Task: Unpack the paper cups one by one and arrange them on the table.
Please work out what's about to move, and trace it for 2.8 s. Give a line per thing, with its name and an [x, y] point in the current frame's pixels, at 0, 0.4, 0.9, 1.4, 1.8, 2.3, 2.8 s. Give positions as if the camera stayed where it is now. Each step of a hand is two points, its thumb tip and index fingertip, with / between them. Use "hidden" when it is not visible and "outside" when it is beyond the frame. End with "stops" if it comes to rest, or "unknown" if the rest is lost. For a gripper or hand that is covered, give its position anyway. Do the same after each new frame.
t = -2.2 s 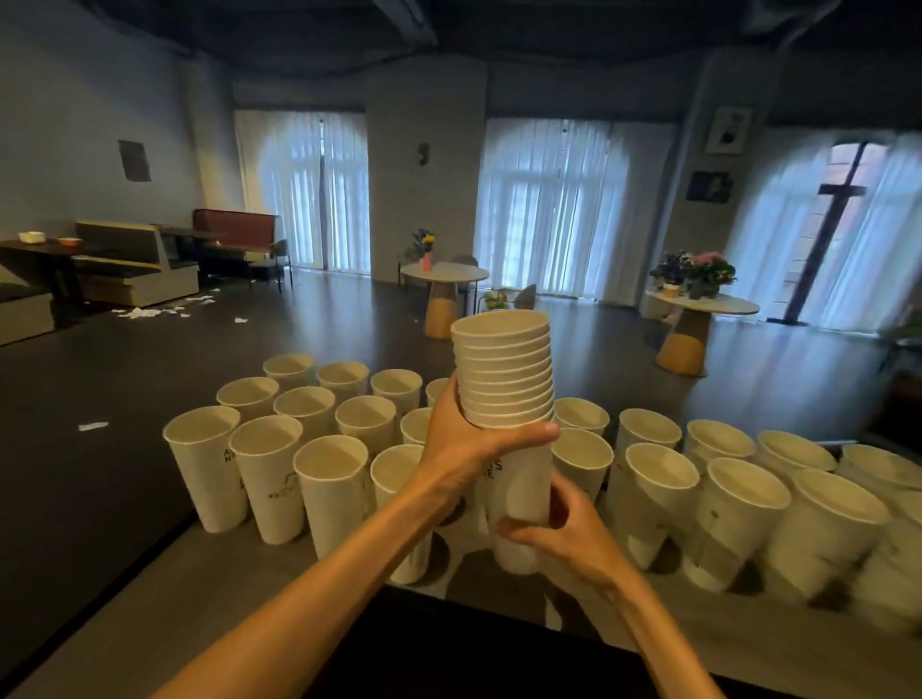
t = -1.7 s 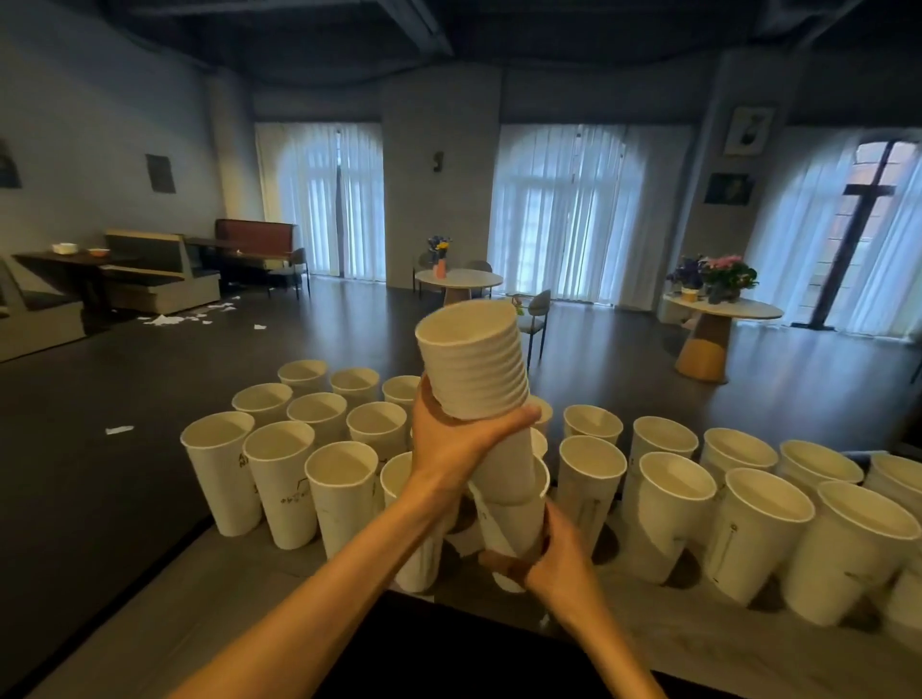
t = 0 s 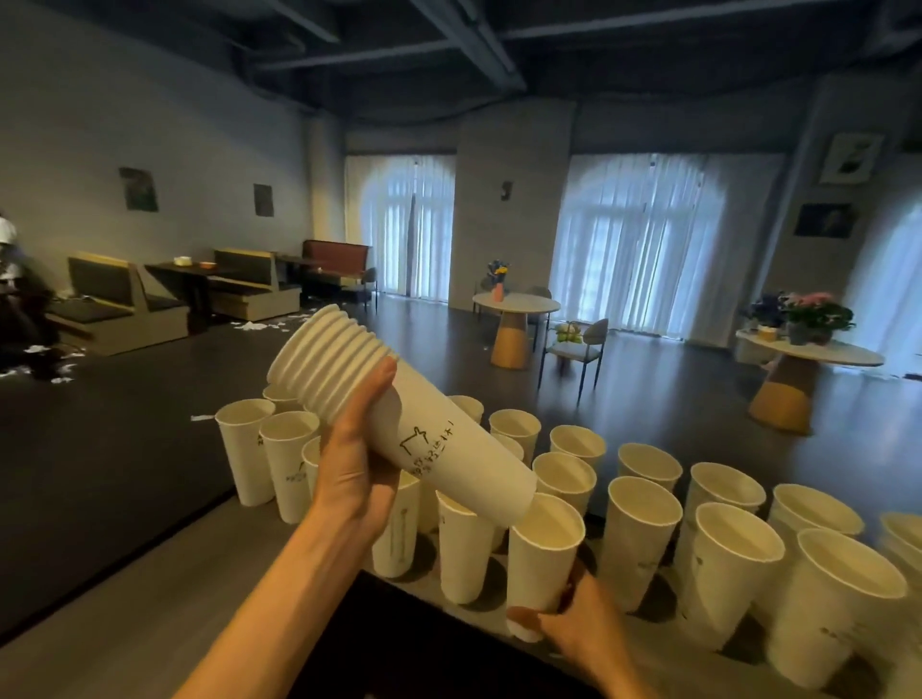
stack of white paper cups: [403, 418] [523, 520] [569, 579] [474, 456] [690, 567] [849, 660] [778, 544]
white paper cup: [542, 562] [525, 589] stops
white paper cup: hidden hidden hidden [628, 603] [658, 623] stops
left hand: [397, 371]/[388, 361] [530, 482]/[539, 459] [586, 550]/[561, 500] [473, 431]/[462, 399] [681, 518]/[673, 479] outside/[803, 535] [858, 528]/[712, 439]
right hand: [511, 622]/[537, 579] [603, 582]/[591, 591] outside/[613, 617] [583, 643]/[639, 581] [686, 652]/[696, 653] outside/[815, 670] [702, 696]/[740, 629]

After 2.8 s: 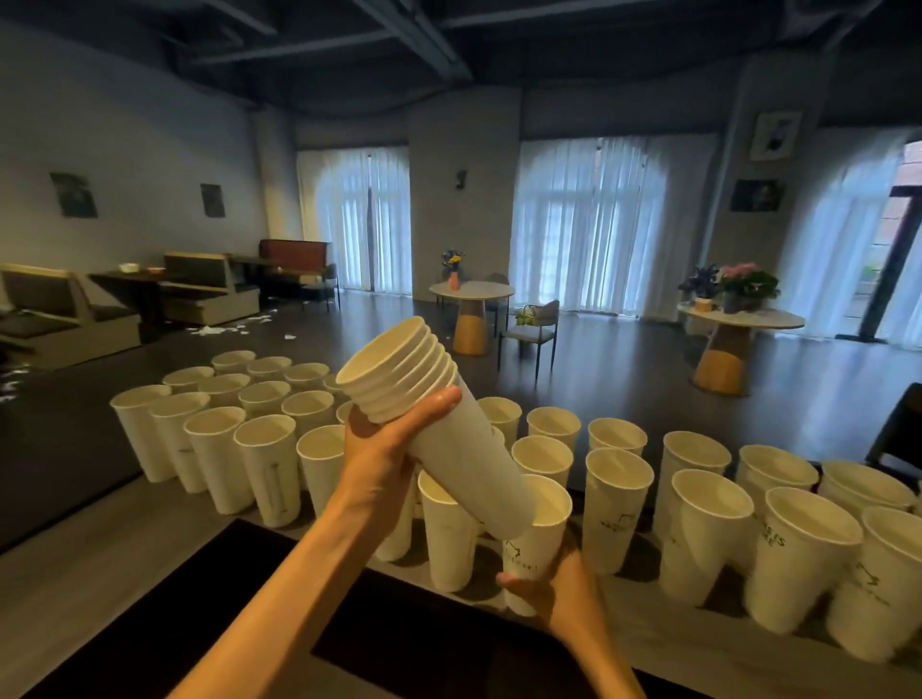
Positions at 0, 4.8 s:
stack of white paper cups: [439, 428] outside
left hand: [456, 404]/[425, 365] outside
right hand: [488, 576]/[544, 531] outside

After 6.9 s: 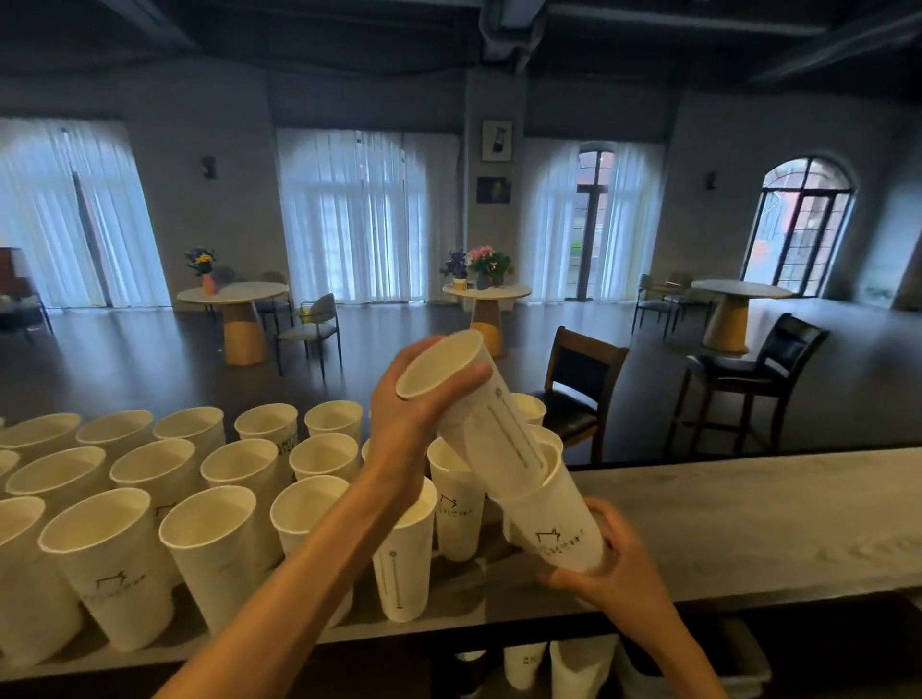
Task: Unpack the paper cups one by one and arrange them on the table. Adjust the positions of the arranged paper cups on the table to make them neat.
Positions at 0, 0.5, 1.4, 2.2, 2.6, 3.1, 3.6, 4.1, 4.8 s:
white paper cup: [475, 415] [482, 500] [481, 543] [478, 546] [478, 546] [478, 546] hidden hidden hidden
white paper cup: [553, 516] [587, 530] [563, 532] [557, 539] [557, 539] [557, 539] hidden hidden hidden
left hand: [483, 374]/[449, 340] [525, 474]/[489, 425] [532, 532]/[484, 466] [510, 534]/[476, 461] [500, 542]/[467, 457] [390, 571]/[388, 492] outside outside outside
right hand: [541, 581]/[566, 503] [551, 574]/[589, 524] [534, 584]/[567, 529] [530, 635]/[590, 556] [503, 681]/[590, 596] outside/[440, 661] outside outside outside

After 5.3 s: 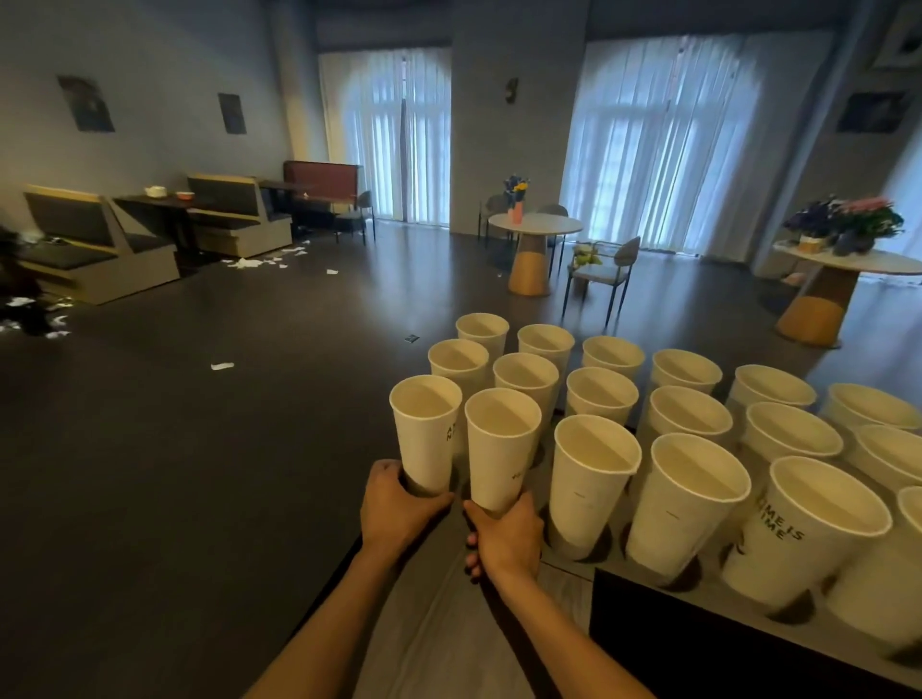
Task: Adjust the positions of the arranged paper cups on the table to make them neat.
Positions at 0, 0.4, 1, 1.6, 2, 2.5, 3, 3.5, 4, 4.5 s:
white paper cup: [801, 532] [801, 532] [801, 532] [801, 532] [801, 532] [801, 532] [801, 532] [793, 534] [815, 558] [870, 580]
white paper cup: [886, 562] [886, 562] [886, 562] [886, 562] [886, 562] [886, 562] [886, 562] [915, 570] outside outside
left hand: [454, 504]/[417, 476] [456, 507]/[413, 469] [501, 583]/[480, 564] [629, 556]/[559, 512] [626, 558]/[564, 532] [626, 585]/[563, 543] [865, 658]/[738, 574] [834, 629]/[746, 567] [823, 646]/[743, 592] outside
right hand: [469, 506]/[493, 503] [469, 514]/[496, 504] [544, 590]/[562, 593] [629, 567]/[705, 550] [622, 566]/[660, 571] [684, 615]/[715, 590] [875, 672]/outside [849, 638]/[884, 630] [873, 670]/[907, 651] outside

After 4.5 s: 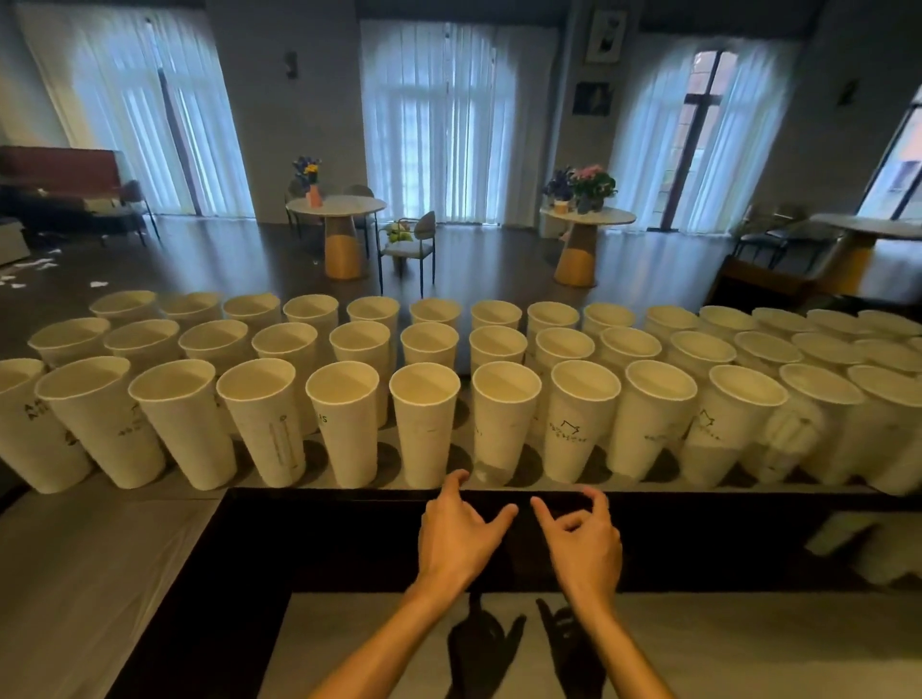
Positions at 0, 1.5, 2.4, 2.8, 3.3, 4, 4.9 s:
white paper cup: [650, 419] [650, 419] [623, 428] [619, 430] [563, 427] stops
white paper cup: [729, 425] [729, 425] [710, 429] [712, 430] [646, 424] stops
left hand: [515, 505]/[466, 466] [681, 514]/[614, 467] [666, 479]/[613, 448] [662, 491]/[604, 459] [661, 503]/[597, 468] [869, 493]/[795, 443] [817, 480]/[763, 448]
right hand: [539, 499]/[584, 487] [702, 498]/[760, 476] [703, 481]/[731, 456] [708, 488]/[733, 460] [696, 490]/[727, 462] [858, 496]/[892, 477] [834, 486]/[858, 459]

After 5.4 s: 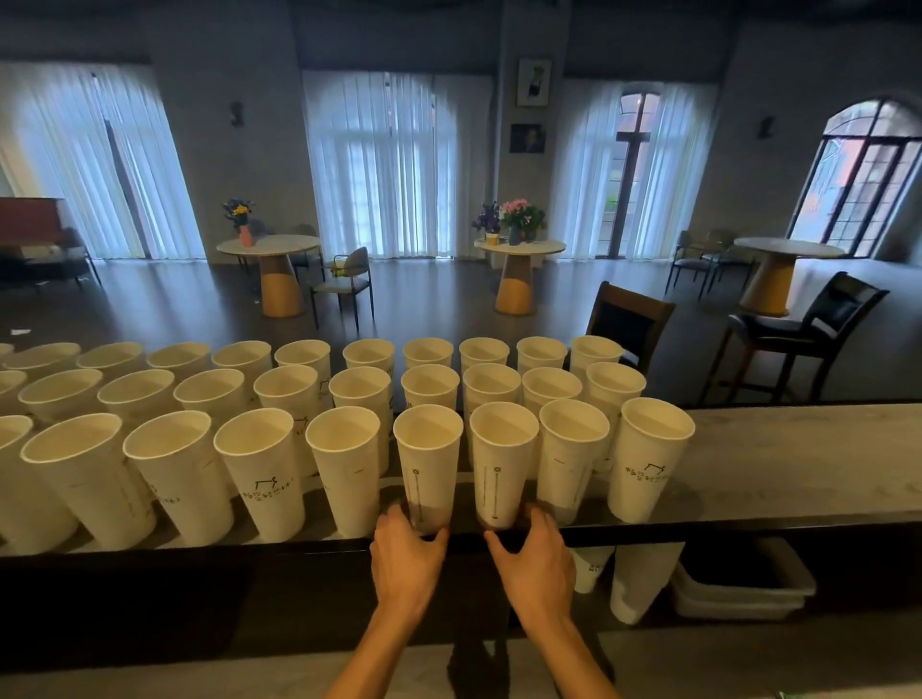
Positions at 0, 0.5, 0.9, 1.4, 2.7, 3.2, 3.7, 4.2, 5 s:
white paper cup: [568, 460] [568, 460] [568, 460] [557, 462] [541, 481] stops
white paper cup: [647, 460] [647, 460] [647, 460] [639, 459] [624, 472] stops
left hand: [448, 533]/[408, 498] [560, 553]/[536, 519] [596, 535]/[550, 497] [581, 523]/[544, 487] [538, 383]/[553, 372] [553, 393]/[554, 389] [551, 394]/[557, 382] [506, 331]/[513, 324] [442, 390]/[445, 384]
right hand: [486, 531]/[525, 500] [595, 556]/[621, 534] [617, 532]/[680, 501] [613, 515]/[653, 483] [633, 359]/[647, 375] [627, 377]/[634, 387] [625, 368]/[639, 385] [620, 323]/[627, 335] [491, 349]/[493, 351]

